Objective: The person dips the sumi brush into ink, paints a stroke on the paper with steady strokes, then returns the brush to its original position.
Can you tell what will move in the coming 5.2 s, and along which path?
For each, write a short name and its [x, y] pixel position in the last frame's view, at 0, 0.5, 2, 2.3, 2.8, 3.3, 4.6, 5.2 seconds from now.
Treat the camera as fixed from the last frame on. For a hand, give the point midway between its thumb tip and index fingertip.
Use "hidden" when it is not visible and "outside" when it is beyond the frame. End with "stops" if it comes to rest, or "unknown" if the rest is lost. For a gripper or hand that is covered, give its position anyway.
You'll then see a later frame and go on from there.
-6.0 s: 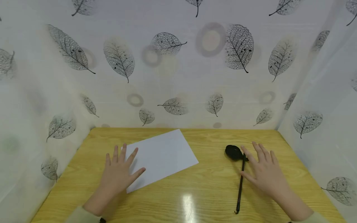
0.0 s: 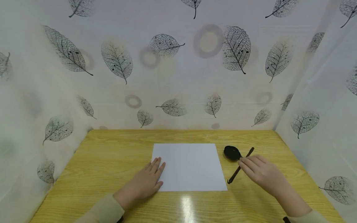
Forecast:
dark sumi calligraphy brush: [241, 165] [244, 156] [258, 141] [259, 142] [257, 142] [255, 143] [261, 144] [264, 145]
right hand: [243, 163] [246, 154] [254, 141] [255, 142] [252, 144] [251, 145] [259, 143] [263, 145]

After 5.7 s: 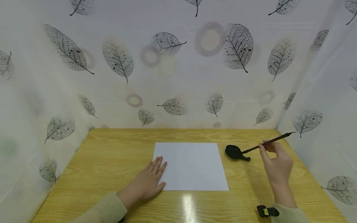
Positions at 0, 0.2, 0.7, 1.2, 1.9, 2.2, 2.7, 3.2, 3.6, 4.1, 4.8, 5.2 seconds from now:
dark sumi calligraphy brush: [264, 144] [265, 145] [264, 145] [270, 145] [260, 139] [252, 137] [240, 135] [222, 134] [210, 138] [200, 140] [192, 142] [190, 144]
right hand: [263, 144] [263, 144] [262, 145] [267, 145] [254, 140] [247, 138] [235, 136] [218, 135] [208, 139] [198, 141] [189, 143] [187, 145]

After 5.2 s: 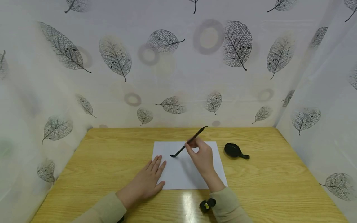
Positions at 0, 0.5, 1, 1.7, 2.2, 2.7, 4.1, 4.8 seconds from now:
dark sumi calligraphy brush: [189, 142] [189, 143] [189, 143] [197, 141] [210, 141] [223, 142] [225, 143] [225, 137]
right hand: [186, 143] [186, 144] [186, 144] [194, 142] [207, 141] [219, 143] [222, 144] [221, 137]

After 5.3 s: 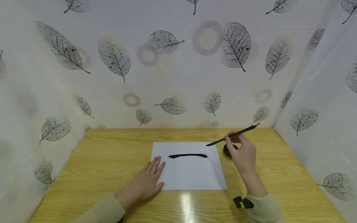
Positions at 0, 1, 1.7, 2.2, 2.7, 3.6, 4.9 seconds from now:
dark sumi calligraphy brush: [231, 136] [243, 144] [244, 156] [247, 159] [242, 162] [240, 173] [240, 177]
right hand: [227, 137] [238, 142] [241, 151] [246, 155] [243, 159] [239, 172] [238, 178]

